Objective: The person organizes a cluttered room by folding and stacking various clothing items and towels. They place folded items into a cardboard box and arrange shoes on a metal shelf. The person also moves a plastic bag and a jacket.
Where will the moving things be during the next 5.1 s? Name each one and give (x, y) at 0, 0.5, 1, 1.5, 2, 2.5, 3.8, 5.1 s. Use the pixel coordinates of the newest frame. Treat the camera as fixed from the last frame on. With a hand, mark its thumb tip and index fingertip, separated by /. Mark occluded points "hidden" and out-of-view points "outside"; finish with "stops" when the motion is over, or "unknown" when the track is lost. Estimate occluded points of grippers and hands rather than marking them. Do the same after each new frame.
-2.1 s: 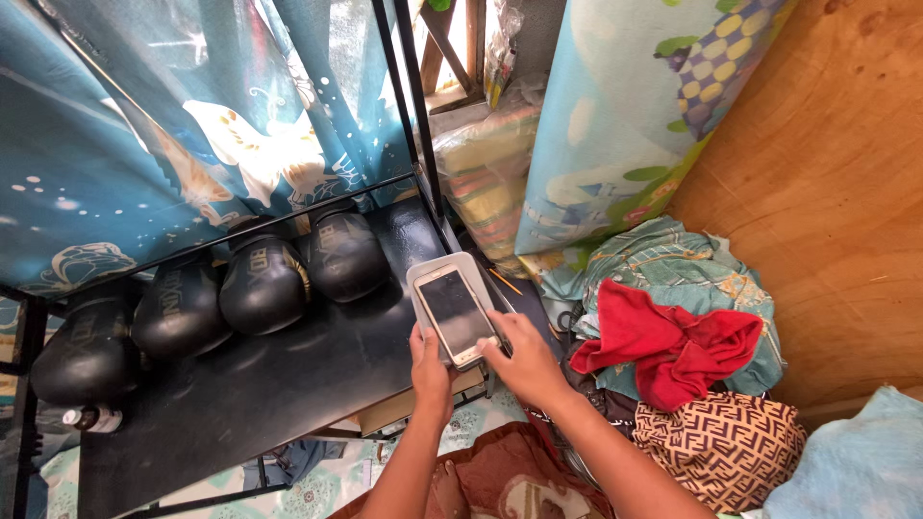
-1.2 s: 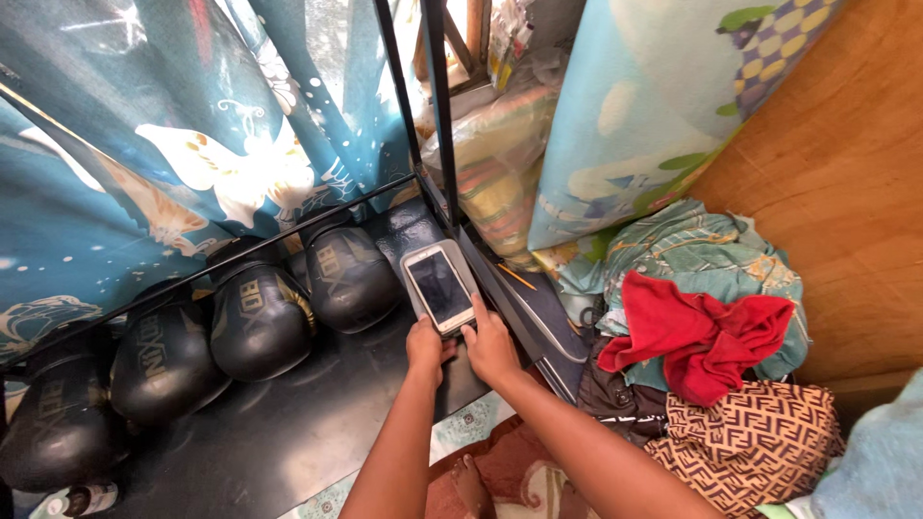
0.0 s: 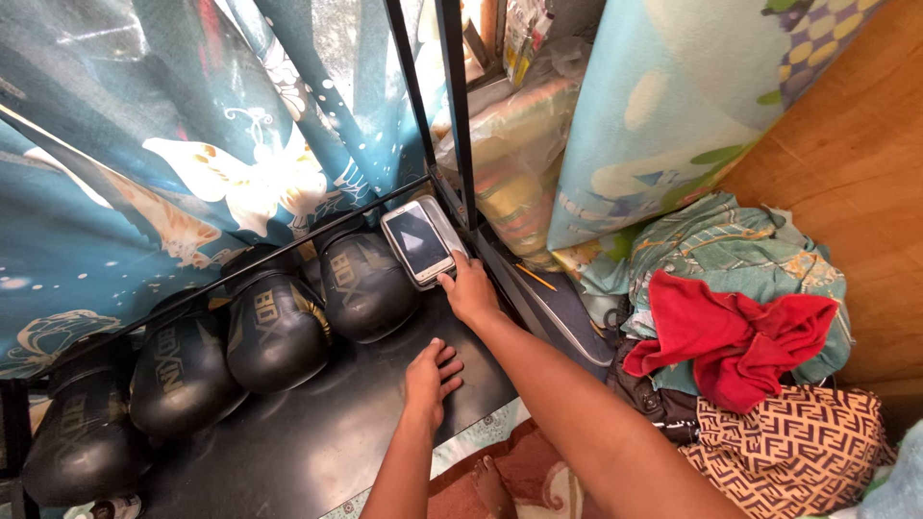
gray plastic tray with white smartphone: (423, 241) (426, 260) stops
orange plastic packet: hidden hidden outside outside outside outside (488, 294) (412, 289)
tan packet with white and orange label: hidden hidden outside outside outside outside (454, 286) (384, 282)
left hand: (436, 342)/(444, 343) (436, 292)/(445, 280) (683, 305)/(693, 293) outside outside outside (489, 307)/(490, 306) (421, 306)/(419, 284)
right hand: (441, 275)/(454, 248) (481, 289)/(490, 252) (740, 317)/(766, 278) outside outside outside (496, 373)/(499, 319) (441, 346)/(446, 311)

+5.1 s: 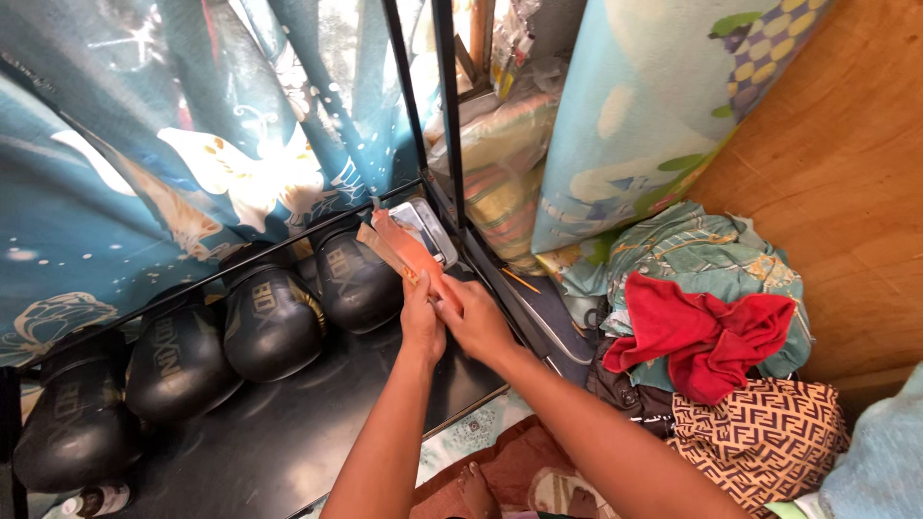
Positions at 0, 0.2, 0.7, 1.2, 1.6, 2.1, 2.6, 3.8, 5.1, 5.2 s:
orange plastic packet: (414, 254) (414, 241) (414, 243) (429, 230) (427, 237) (418, 237) stops
tan packet with white and orange label: (389, 252) (392, 253) (384, 259) (392, 268) (402, 262) (421, 231) (418, 235) (436, 241) stops
left hand: (422, 276)/(419, 258) (428, 279)/(418, 259) (418, 276)/(419, 267) (427, 295)/(427, 285) (417, 290)/(412, 284) (425, 287)/(425, 279) (427, 308)/(436, 303) (754, 375)/(761, 361) (888, 490)/(891, 492) (881, 488)/(886, 491)
right hand: (440, 304)/(444, 275) (450, 285)/(443, 273) (427, 296)/(421, 268) (443, 255)/(446, 246) (441, 264)/(447, 243) (436, 257)/(442, 241) (444, 265)/(448, 247) (919, 429)/outside outside outside

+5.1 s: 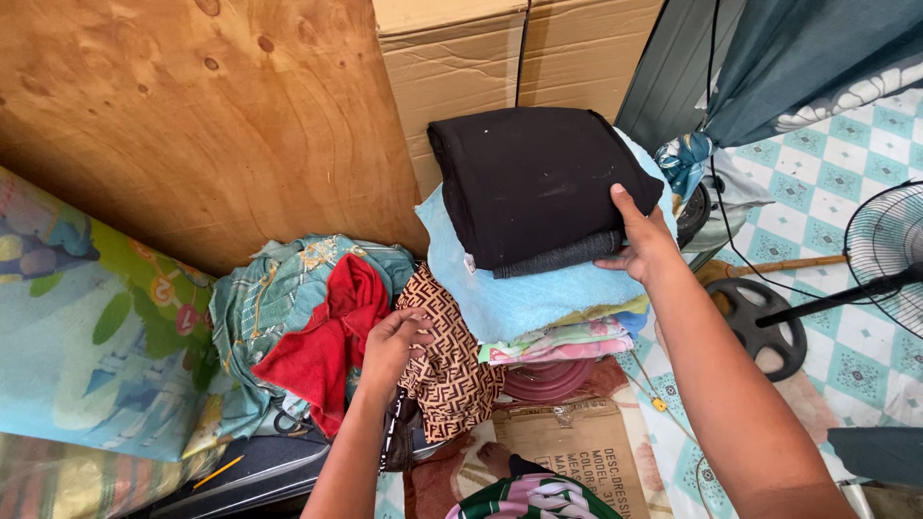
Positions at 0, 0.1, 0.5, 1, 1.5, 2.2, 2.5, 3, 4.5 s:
folded black garment and jeans: (539, 187) (539, 186) (540, 182) (525, 182) (486, 188) (306, 294) (305, 308) (337, 331) (324, 331)
light blue towel with folded linens: (534, 293) (534, 293) (534, 293) (534, 293) (534, 293) (534, 293) (534, 293) (534, 293) (537, 231)
left hand: (414, 320)/(423, 314) (413, 323)/(424, 315) (415, 328)/(424, 321) (407, 333)/(417, 326) (400, 342)/(408, 337) (303, 413)/(340, 404) (283, 449)/(318, 437) (300, 446)/(331, 441) (424, 293)/(437, 296)
right hand: (617, 186)/(635, 193) (611, 188)/(623, 198) (608, 179)/(603, 195) (584, 188)/(577, 190) (542, 196)/(527, 187) (360, 270)/(348, 270) (349, 295)/(345, 297) (381, 333)/(399, 330) (615, 248)/(613, 244)

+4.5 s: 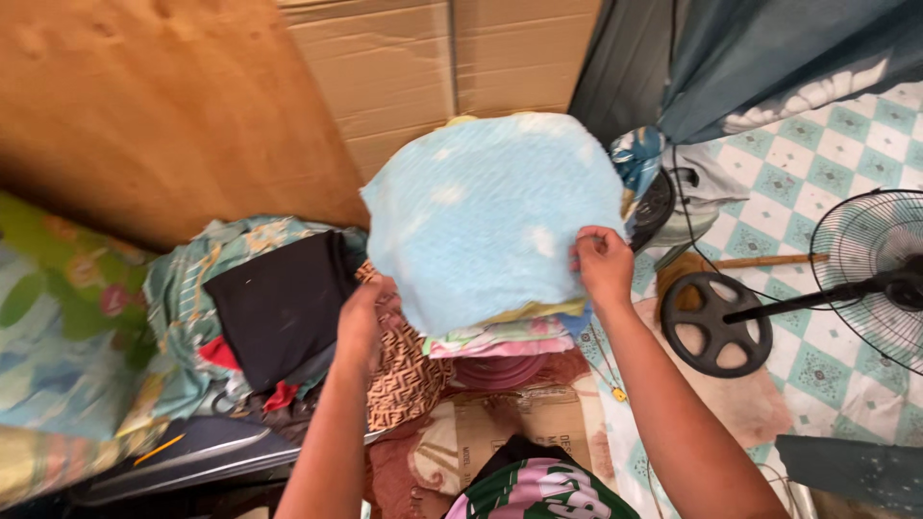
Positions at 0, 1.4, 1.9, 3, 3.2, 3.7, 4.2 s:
light blue towel with folded linens: (495, 219) (537, 197) (535, 201) (492, 198) (476, 193) (464, 193) (473, 193)
left hand: (376, 280)/(392, 283) (430, 202)/(414, 228) (418, 202)/(406, 207) (382, 260)/(389, 254) (382, 263)/(379, 243) (423, 300)/(421, 294) (430, 279)/(450, 273)
right hand: (583, 238)/(582, 233) (589, 185)/(604, 193) (587, 159)/(607, 171) (504, 256)/(454, 245) (501, 232)/(449, 211) (496, 238)/(450, 208) (494, 242)/(448, 209)

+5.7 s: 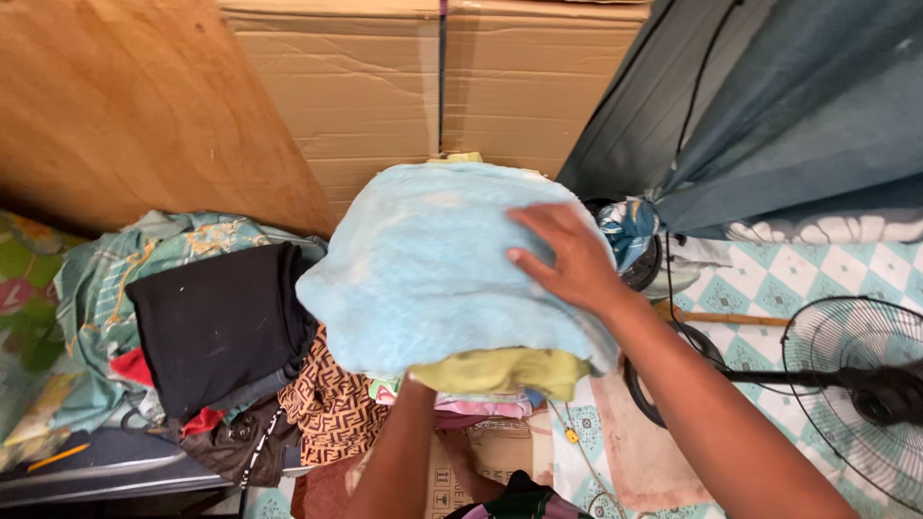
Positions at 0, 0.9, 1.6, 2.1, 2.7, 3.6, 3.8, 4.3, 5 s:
light blue towel with folded linens: (454, 274) (452, 303) (290, 500) outside outside outside outside outside outside
left hand: (428, 290)/(454, 278) (402, 351)/(424, 331) outside outside outside outside outside outside outside
right hand: (509, 268)/(507, 225) (401, 411)/(379, 347) (121, 503)/(38, 411) outside outside outside/(124, 515) outside outside outside

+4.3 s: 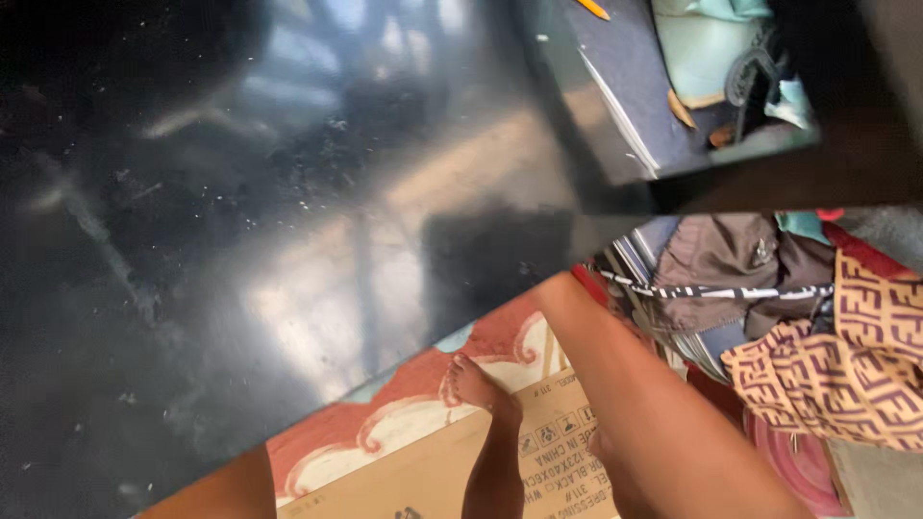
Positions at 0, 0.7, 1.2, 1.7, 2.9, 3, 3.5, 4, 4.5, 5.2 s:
light blue towel with folded linens: (450, 342) (397, 315) (377, 266) (331, 234) (338, 272) (338, 272) (354, 241) (383, 207) stops
left hand: (429, 324)/(400, 291) (415, 336)/(379, 302) (295, 334)/(246, 305) (214, 306)/(199, 293) (205, 325)/(262, 323) (209, 313)/(283, 320) (248, 233)/(294, 218) (342, 283)/(374, 282) (601, 264)/(616, 276) outside
right hand: (504, 201)/(495, 192) (498, 220)/(499, 207) (490, 221)/(494, 204) (452, 224)/(453, 221) (457, 243)/(460, 259) (448, 237)/(442, 259) (429, 173)/(402, 181) (518, 232)/(507, 239) (779, 275)/(708, 252) outside

